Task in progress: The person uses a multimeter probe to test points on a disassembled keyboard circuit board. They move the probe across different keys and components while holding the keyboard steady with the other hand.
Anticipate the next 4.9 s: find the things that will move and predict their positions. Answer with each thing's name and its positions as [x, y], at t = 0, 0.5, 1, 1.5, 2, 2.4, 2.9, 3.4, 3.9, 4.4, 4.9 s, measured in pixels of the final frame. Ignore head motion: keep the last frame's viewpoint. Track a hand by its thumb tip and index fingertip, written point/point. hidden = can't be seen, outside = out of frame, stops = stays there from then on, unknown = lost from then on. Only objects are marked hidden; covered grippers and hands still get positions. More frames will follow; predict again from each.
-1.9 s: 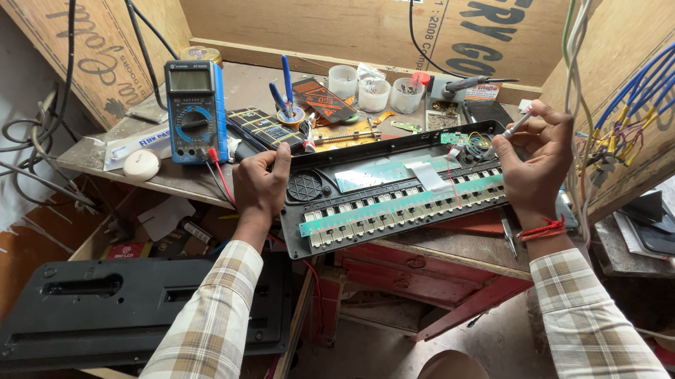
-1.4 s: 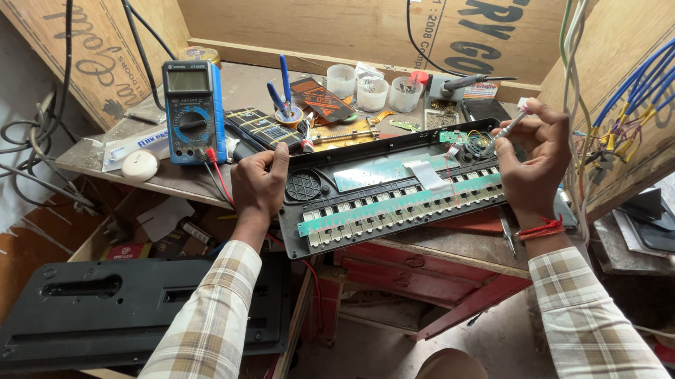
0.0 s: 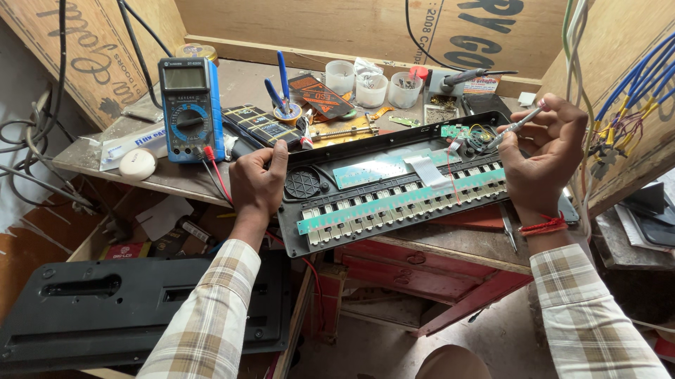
small silver screwdriver: [513, 128] [489, 140] [282, 339] [280, 348] [287, 339] [282, 338] [279, 347] [283, 350] [275, 347] [277, 349] [284, 343]
left hand: [283, 139]/[282, 167] [285, 139]/[284, 161] [289, 137]/[291, 162] [292, 136]/[293, 156] [292, 137]/[295, 158] [291, 137]/[294, 158] [290, 136]/[293, 161] [291, 137]/[293, 159] [290, 136]/[292, 158] [289, 137]/[290, 164] [290, 136]/[293, 157]
right hand: [509, 137]/[544, 107] [492, 145]/[527, 121] [282, 350]/[294, 310] [281, 358]/[293, 324] [280, 354]/[293, 322] [275, 353]/[288, 320] [277, 356]/[283, 331] [277, 359]/[289, 333] [270, 363]/[279, 330] [268, 361]/[279, 332] [277, 356]/[288, 325]

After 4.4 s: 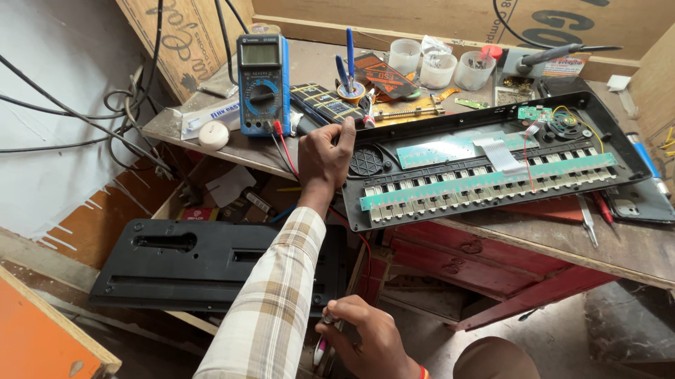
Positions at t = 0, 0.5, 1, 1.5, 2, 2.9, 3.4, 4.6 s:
small silver screwdriver: [328, 317] [334, 313] [422, 227] [581, 116] [564, 125] [550, 130] [545, 129] [554, 124]
right hand: [318, 327]/[331, 302] [326, 324]/[339, 296] [420, 231]/[447, 220] [576, 113]/[627, 92] [560, 120]/[601, 100] [538, 126]/[586, 98] [548, 124]/[580, 94] [554, 120]/[593, 98]

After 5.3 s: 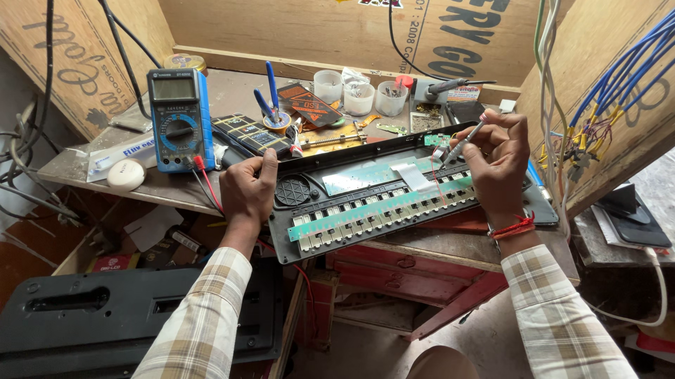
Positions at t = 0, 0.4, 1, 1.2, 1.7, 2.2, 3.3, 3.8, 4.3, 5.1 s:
right hand: [463, 141]/[487, 121] [458, 140]/[487, 119] [468, 134]/[490, 126] [470, 136]/[487, 125] [456, 140]/[483, 117] [453, 142]/[486, 116] [466, 140]/[496, 115] [462, 140]/[493, 113] [448, 144]/[485, 116] [449, 147]/[478, 115]

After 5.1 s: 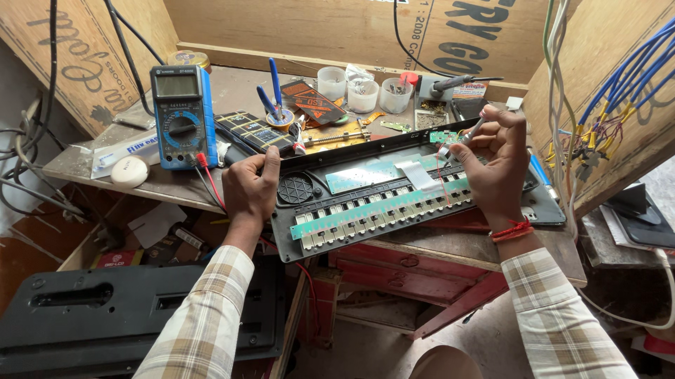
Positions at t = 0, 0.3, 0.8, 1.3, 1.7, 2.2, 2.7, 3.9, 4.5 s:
small silver screwdriver: [465, 141] [462, 141] [456, 146] [437, 159] [435, 158] [437, 157] [435, 158] [414, 152] [426, 155]
right hand: [454, 145]/[484, 113] [453, 150]/[481, 115] [467, 141]/[495, 123] [452, 149]/[474, 134] [450, 150]/[473, 135] [449, 150]/[471, 135] [450, 150]/[469, 135] [424, 154]/[424, 124] [439, 128]/[457, 126]

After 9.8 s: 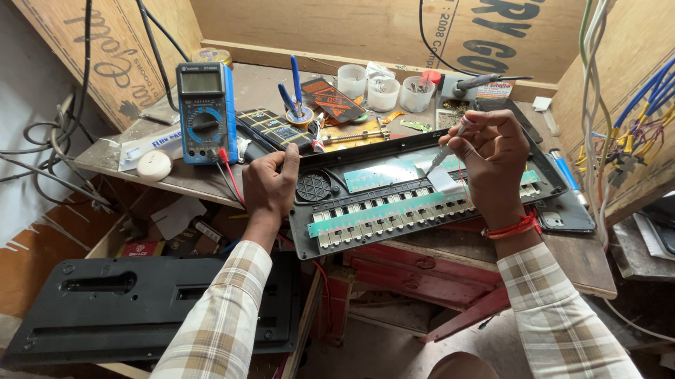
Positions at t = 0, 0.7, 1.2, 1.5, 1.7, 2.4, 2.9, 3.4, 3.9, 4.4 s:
right hand: [450, 137]/[468, 119] [442, 143]/[466, 114] stops

